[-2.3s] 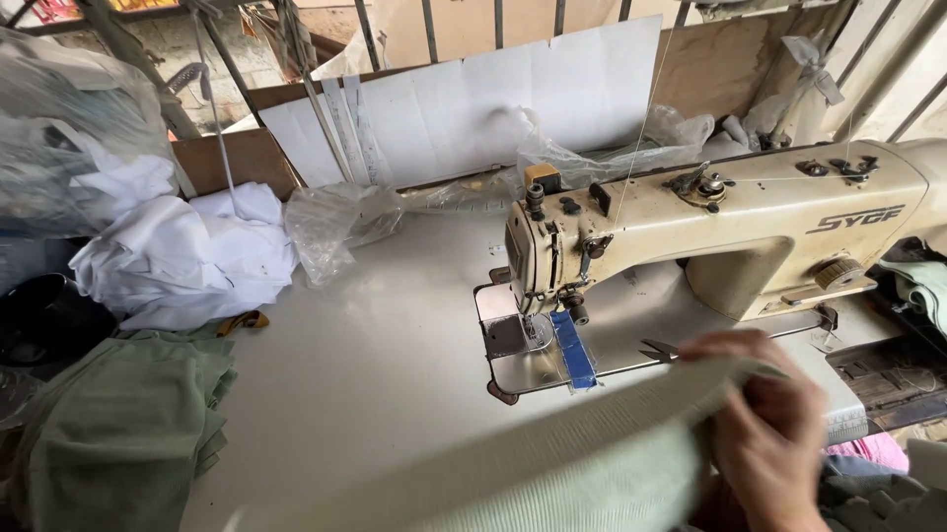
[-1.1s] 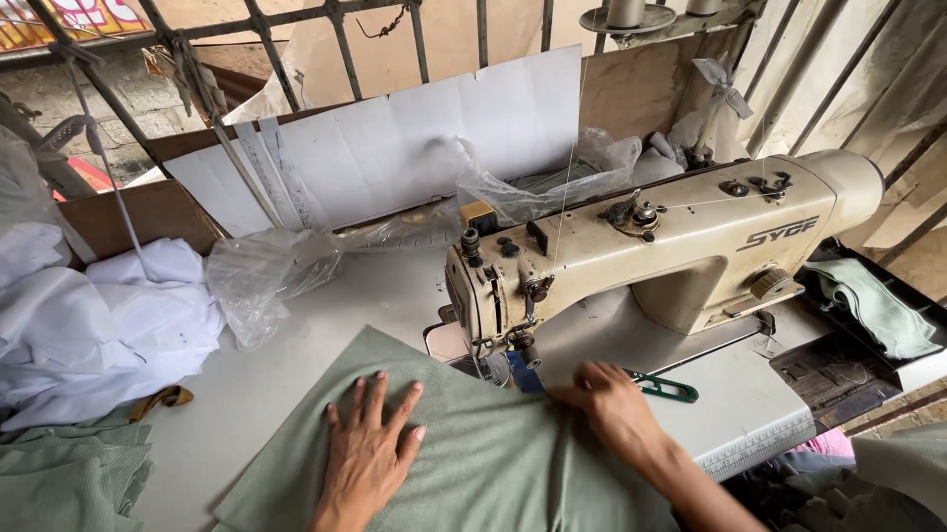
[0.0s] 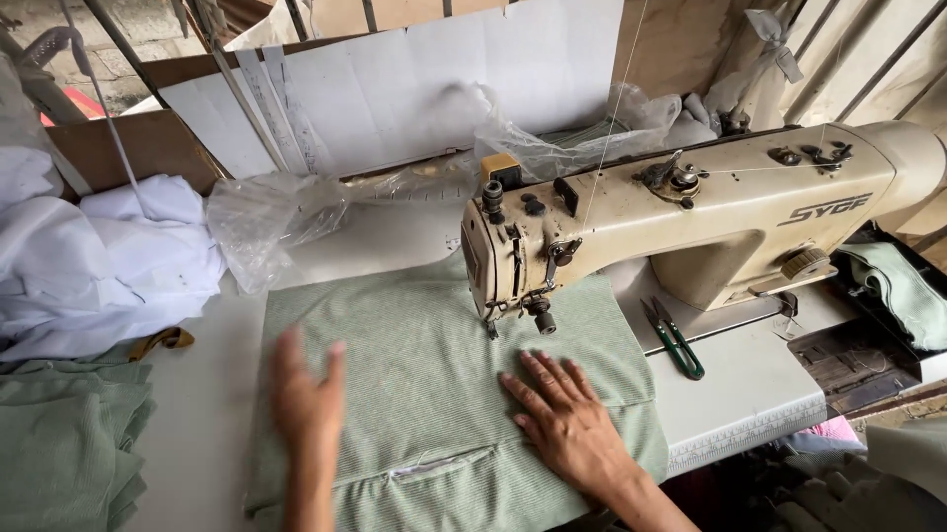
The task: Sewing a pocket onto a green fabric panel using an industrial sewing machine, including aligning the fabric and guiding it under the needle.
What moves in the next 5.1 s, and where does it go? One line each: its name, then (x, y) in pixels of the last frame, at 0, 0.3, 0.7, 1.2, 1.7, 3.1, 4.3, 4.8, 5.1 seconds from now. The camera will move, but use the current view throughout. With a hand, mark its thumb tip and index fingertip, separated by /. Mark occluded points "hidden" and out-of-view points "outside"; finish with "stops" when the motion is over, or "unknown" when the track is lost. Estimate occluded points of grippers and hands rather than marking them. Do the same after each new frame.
large green corduroy fabric panel: (451, 396) (460, 403) (486, 405) (474, 403) (466, 399) (464, 393) (483, 361) (476, 382) (476, 382)
small green fabric pocket flap: (897, 291) (897, 291) (897, 291) (897, 291) (897, 291) (897, 291) (946, 266) (650, 476) (548, 479)
right hand: (514, 417)/(505, 373) (520, 415)/(508, 374) (546, 398)/(522, 372) (530, 432)/(515, 375) (509, 427)/(497, 390) (539, 346)/(546, 330) outside (678, 422)/(653, 391) (615, 459)/(619, 465)

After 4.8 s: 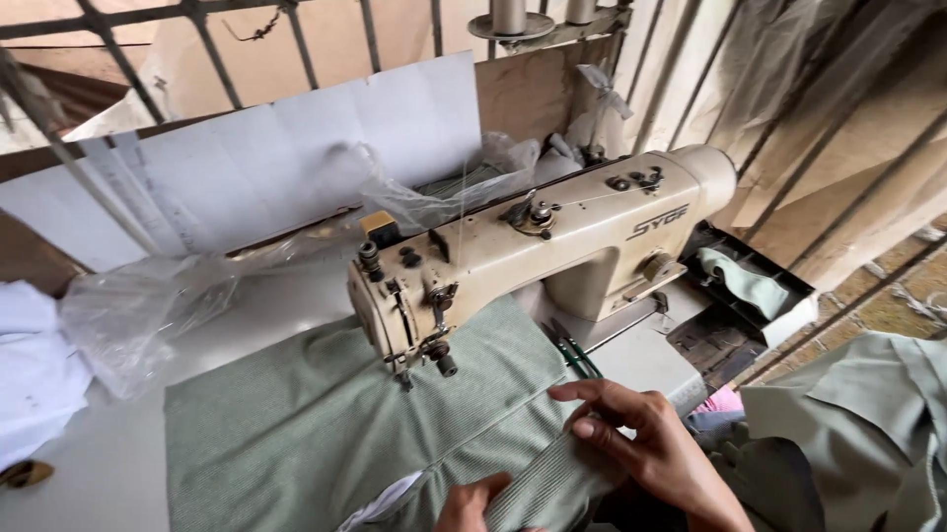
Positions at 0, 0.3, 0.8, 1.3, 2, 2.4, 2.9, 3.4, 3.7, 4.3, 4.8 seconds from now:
large green corduroy fabric panel: (370, 436) (370, 436) (370, 436) (370, 436) (370, 436) (390, 423) (393, 415) (392, 408) (392, 420) (390, 423) (397, 413)
small green fabric pocket flap: (555, 480) (475, 511) (420, 483) (423, 465) (415, 462) (417, 468) (419, 453) (415, 438) (413, 441) (411, 449) (400, 422)
left hand: (519, 519)/(508, 484) (420, 520)/(405, 516) (398, 429)/(392, 424) (407, 417)/(397, 407) (402, 408)/(397, 398) (452, 465)/(416, 413) (455, 463)/(419, 407) (450, 445)/(415, 393) (448, 441)/(418, 390) (451, 453)/(422, 397) (429, 461)/(431, 428)
right hand: (577, 423)/(555, 399) (543, 473)/(549, 478) outside/(461, 529) (488, 516)/(472, 520) (484, 519)/(467, 513) (450, 453)/(452, 450) (435, 417)/(418, 384) (435, 394)/(414, 368) (441, 375)/(435, 367) (433, 385)/(436, 379) (446, 443)/(424, 411)

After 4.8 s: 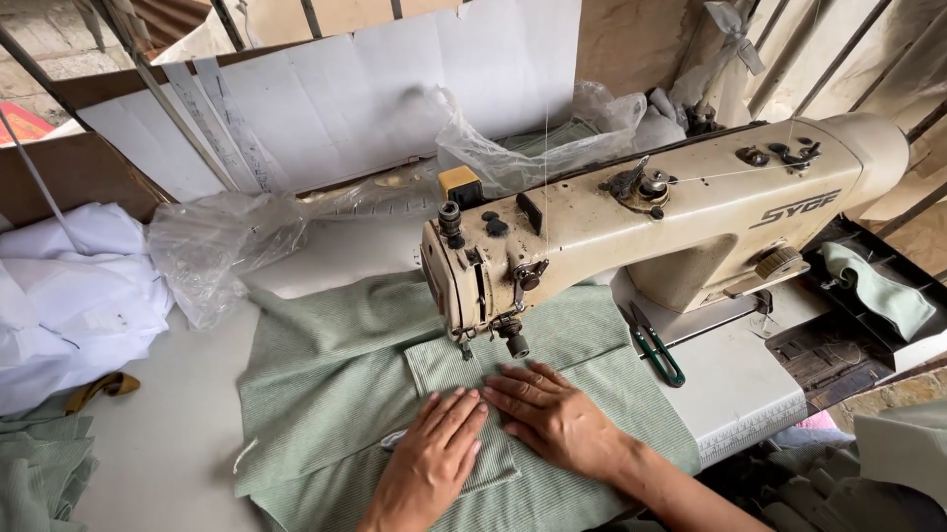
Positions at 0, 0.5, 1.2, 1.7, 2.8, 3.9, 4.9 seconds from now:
large green corduroy fabric panel: (462, 406) (456, 400) (459, 404) (460, 395) (451, 392) (443, 393) (464, 402)
small green fabric pocket flap: (462, 411) (448, 370) (439, 370) (428, 338) (423, 319) (430, 354) (421, 339)
left hand: (481, 440)/(486, 407) (463, 408)/(470, 365) (462, 414)/(471, 382) (459, 412)/(469, 387) (457, 388)/(455, 354) (368, 385)/(349, 339) (400, 374)/(374, 334)
right hand: (501, 427)/(481, 389) (494, 392)/(481, 371) (501, 424)/(485, 409) (499, 398)/(480, 381) (526, 345)/(530, 351) (545, 459)/(527, 421) (504, 358)/(530, 349)

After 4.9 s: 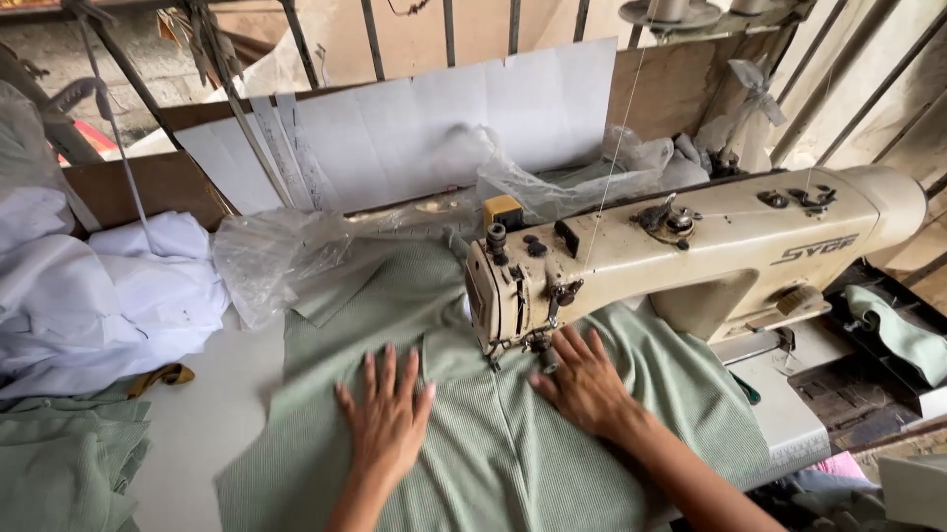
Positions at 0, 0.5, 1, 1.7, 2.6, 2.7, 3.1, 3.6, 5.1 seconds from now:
large green corduroy fabric panel: (488, 421) (456, 426) (459, 433) (456, 432) (456, 428) (455, 428) (464, 421) stops
small green fabric pocket flap: (456, 355) (433, 398) stops
green pleated fabric pocket piece: (59, 480) (59, 480) (59, 480) outside (209, 508) (237, 507) (359, 503) (368, 487) (368, 487)
green-handled thread snips: (743, 387) (743, 387) (743, 387) (743, 387) (743, 387) (743, 387) (743, 387) (720, 379) hidden
left hand: (431, 389)/(409, 349) (370, 436)/(351, 388) (381, 457)/(355, 408) outside unknown
right hand: (529, 380)/(553, 374) (499, 426)/(505, 357) (510, 436)/(510, 362) (517, 433)/(515, 375) (527, 414)/(522, 396) (515, 413)/(518, 390) (531, 402)/(533, 404) (713, 397)/(722, 375) (701, 370)/(719, 352)

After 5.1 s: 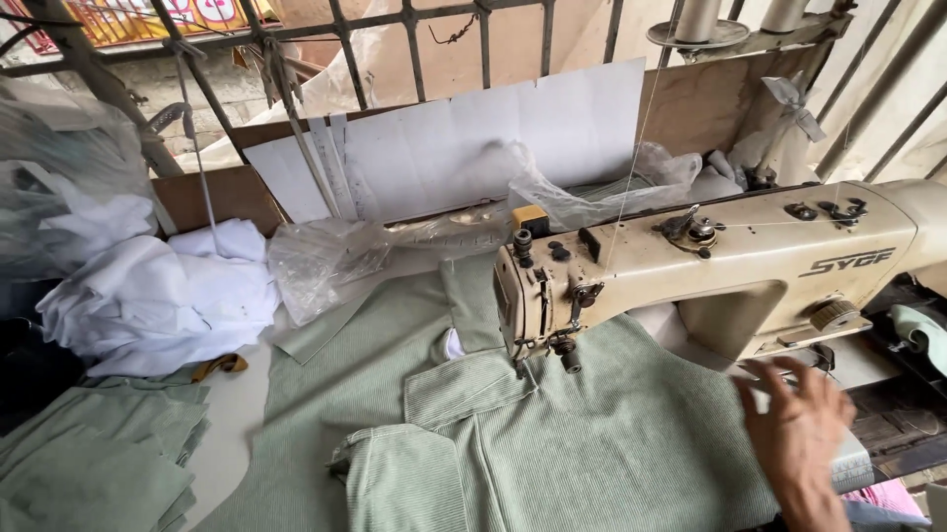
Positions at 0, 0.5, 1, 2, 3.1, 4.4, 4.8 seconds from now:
large green corduroy fabric panel: (496, 429) (496, 429) (496, 429) (496, 429) (496, 429) (485, 420) (470, 420)
green pleated fabric pocket piece: (402, 480) (403, 500) (516, 508) (487, 463) (484, 453) (485, 466) (476, 451)
right hand: (734, 383)/(754, 366) (391, 469)/(402, 451) (571, 476)/(568, 477) (537, 419)/(544, 395) (548, 429)/(547, 409) (557, 427)/(568, 440) (533, 373)/(534, 374)

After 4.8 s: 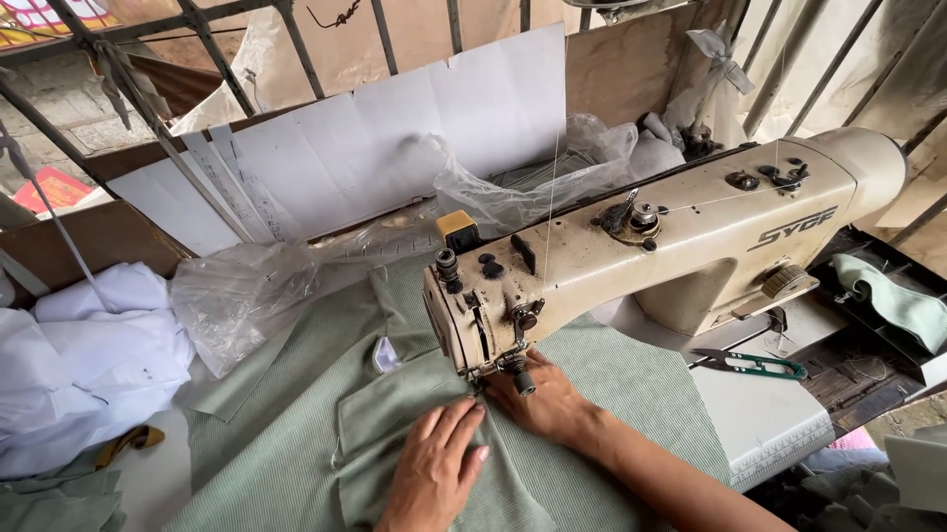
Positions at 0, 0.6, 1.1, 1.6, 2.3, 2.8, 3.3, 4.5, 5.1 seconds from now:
large green corduroy fabric panel: (436, 429) (439, 422) (440, 419) (441, 420) (425, 440) (424, 443) (426, 443) (418, 443) (418, 432)
green pleated fabric pocket piece: (436, 480) (438, 469) (442, 471) (440, 474) (426, 483) (418, 489) (424, 483) (420, 481) (419, 463)
left hand: (487, 444)/(481, 406) (479, 434)/(484, 400) (478, 434)/(481, 401) (476, 443)/(481, 408) (381, 508)/(374, 456) outside (401, 505)/(408, 468) (466, 469)/(462, 457) (474, 471)/(490, 430)
right hand: (487, 383)/(489, 383) (488, 376)/(503, 379) (535, 364)/(545, 376) (517, 379)/(539, 387) (511, 451)/(497, 419) outside (503, 494)/(513, 448) (493, 503)/(499, 455) (511, 498)/(500, 478)

